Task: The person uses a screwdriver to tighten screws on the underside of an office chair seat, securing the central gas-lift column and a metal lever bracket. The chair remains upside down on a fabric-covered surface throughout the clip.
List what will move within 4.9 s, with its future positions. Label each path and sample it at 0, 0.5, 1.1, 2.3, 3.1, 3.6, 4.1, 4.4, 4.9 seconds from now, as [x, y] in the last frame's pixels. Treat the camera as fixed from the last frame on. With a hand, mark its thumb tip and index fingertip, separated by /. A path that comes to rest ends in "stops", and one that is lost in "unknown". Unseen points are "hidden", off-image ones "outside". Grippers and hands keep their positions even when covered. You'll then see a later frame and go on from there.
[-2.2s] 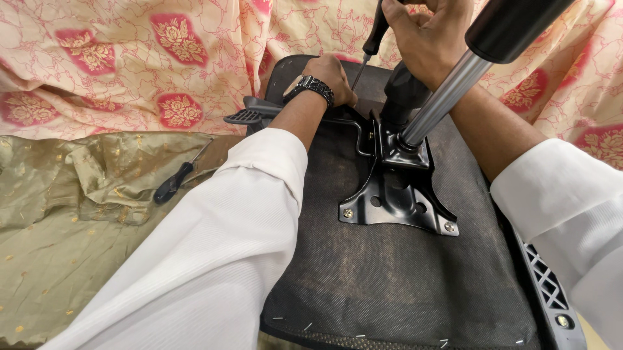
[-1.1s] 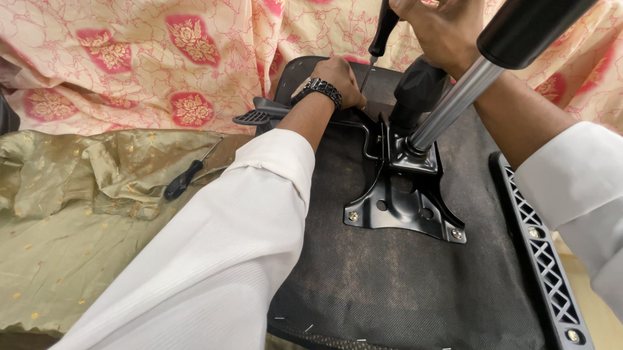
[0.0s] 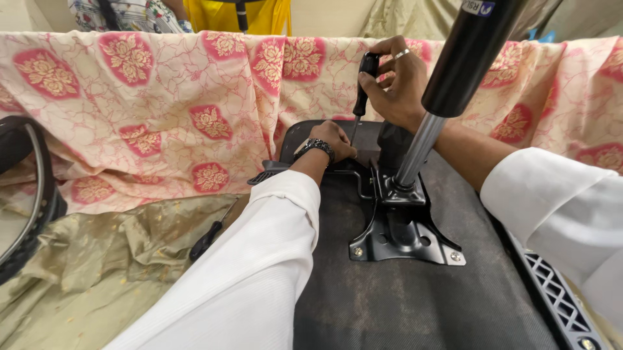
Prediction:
right hand: [364, 75]/[377, 50] [365, 74]/[377, 53] [370, 77]/[381, 45] [365, 84]/[382, 52] [363, 87]/[376, 57] stops

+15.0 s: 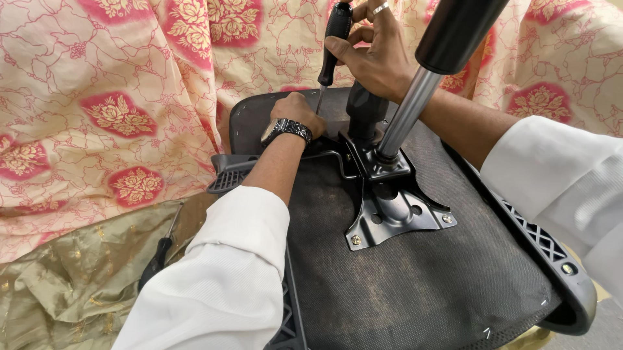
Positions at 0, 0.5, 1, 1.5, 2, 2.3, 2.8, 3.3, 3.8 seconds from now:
left hand: [318, 124]/[303, 112] [317, 125]/[303, 114] [318, 113]/[312, 112] [317, 117]/[312, 112] [318, 113]/[314, 109] [313, 111]/[314, 107] [314, 107]/[314, 105] [317, 112]/[312, 106] [313, 110]/[313, 101]
right hand: [333, 41]/[351, 14] [335, 44]/[349, 11] [335, 42]/outside [333, 40]/[351, 6] [332, 41]/[345, 11] [333, 35]/[334, 12] [330, 40]/[334, 15] [325, 44]/[336, 18] [332, 36]/[337, 21]

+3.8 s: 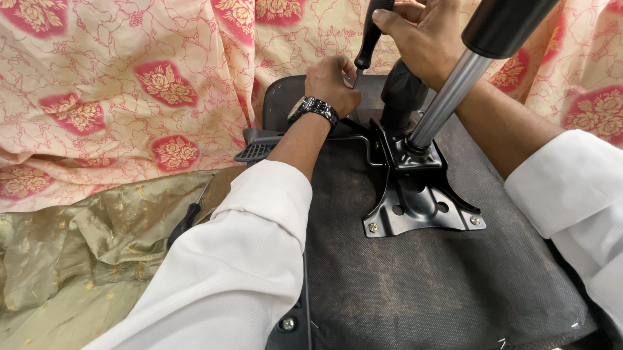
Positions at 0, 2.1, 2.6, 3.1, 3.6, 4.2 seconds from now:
left hand: [350, 92]/[351, 83] [353, 91]/[351, 91] [358, 85]/[354, 84] [357, 86]/[351, 84] [350, 105]/[333, 90] [350, 106]/[331, 90]
right hand: [379, 12]/outside [373, 13]/[383, 13] [381, 15]/outside [375, 18]/[388, 0] [374, 18]/[385, 7] [380, 20]/outside

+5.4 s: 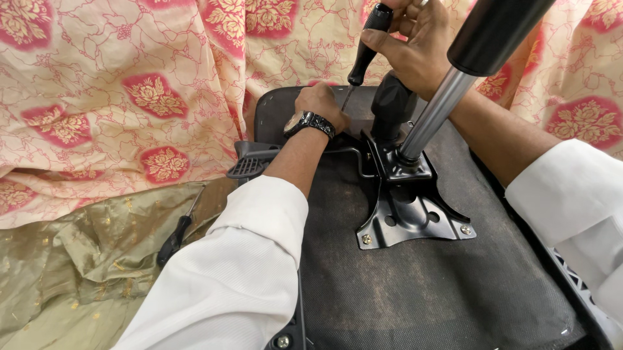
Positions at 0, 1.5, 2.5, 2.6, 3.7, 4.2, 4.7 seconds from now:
black-handled screwdriver: [356, 75] [591, 66] [418, 294] [375, 331] outside outside outside
small metal screw: hidden hidden [174, 319] [174, 319] [174, 319] [175, 323] [204, 333]
left hand: [343, 120]/[329, 103] [354, 65]/[367, 62] [401, 295]/[405, 284] [362, 313]/[368, 307] outside/[187, 343] [179, 329]/[167, 332] [181, 307]/[174, 309]
right hand: [370, 36]/[391, 10] outside [483, 313]/[462, 313] outside outside outside outside

